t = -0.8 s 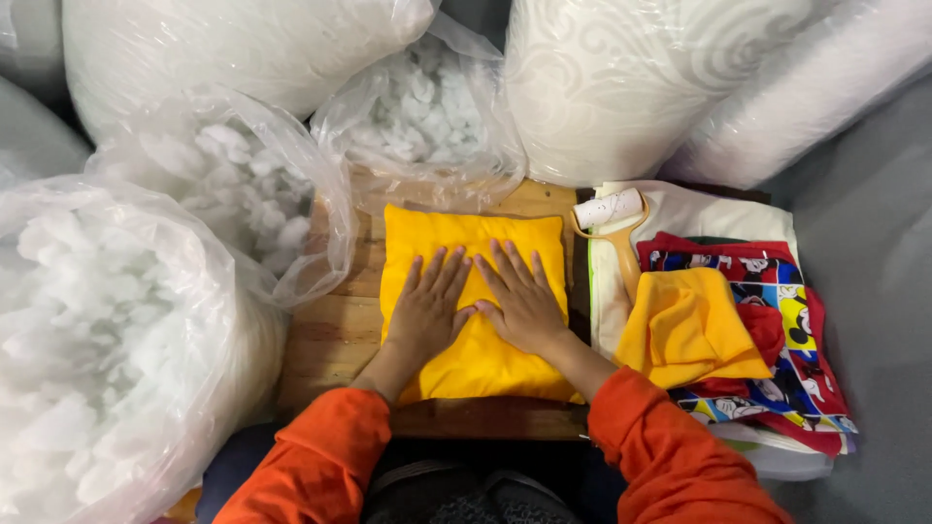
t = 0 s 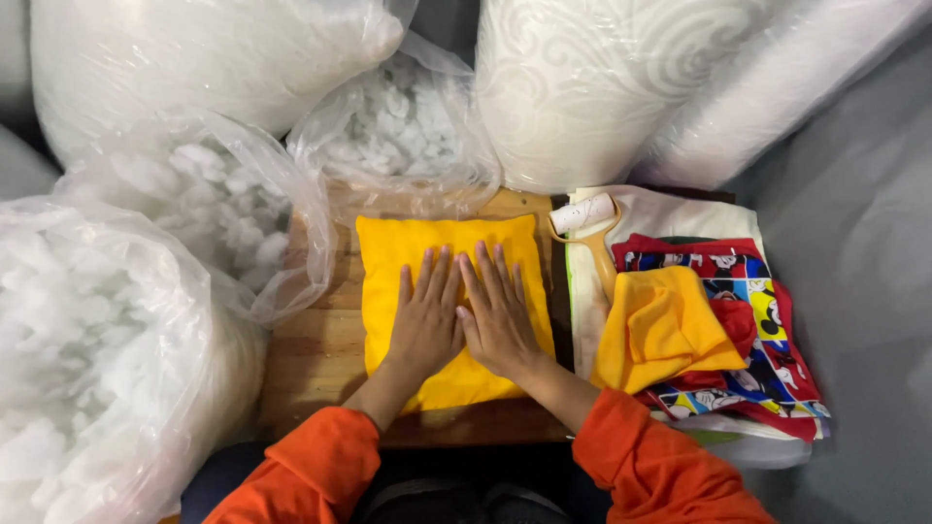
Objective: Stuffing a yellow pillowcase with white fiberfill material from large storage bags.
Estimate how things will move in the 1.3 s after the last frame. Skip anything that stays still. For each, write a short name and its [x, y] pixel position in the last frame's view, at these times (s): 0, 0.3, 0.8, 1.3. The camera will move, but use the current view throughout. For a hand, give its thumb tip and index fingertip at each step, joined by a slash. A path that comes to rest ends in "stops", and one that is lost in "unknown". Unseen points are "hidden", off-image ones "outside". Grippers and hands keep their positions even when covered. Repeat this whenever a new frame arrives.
stuffed yellow pillow: [454, 310] [449, 304] [499, 294] [456, 307]
left hand: [463, 311]/[461, 261] [446, 303]/[406, 251] [443, 259]/[479, 246] [467, 334]/[474, 284]
right hand: [459, 306]/[461, 256] [454, 320]/[451, 271] [459, 309]/[549, 226] [555, 251]/[583, 204]

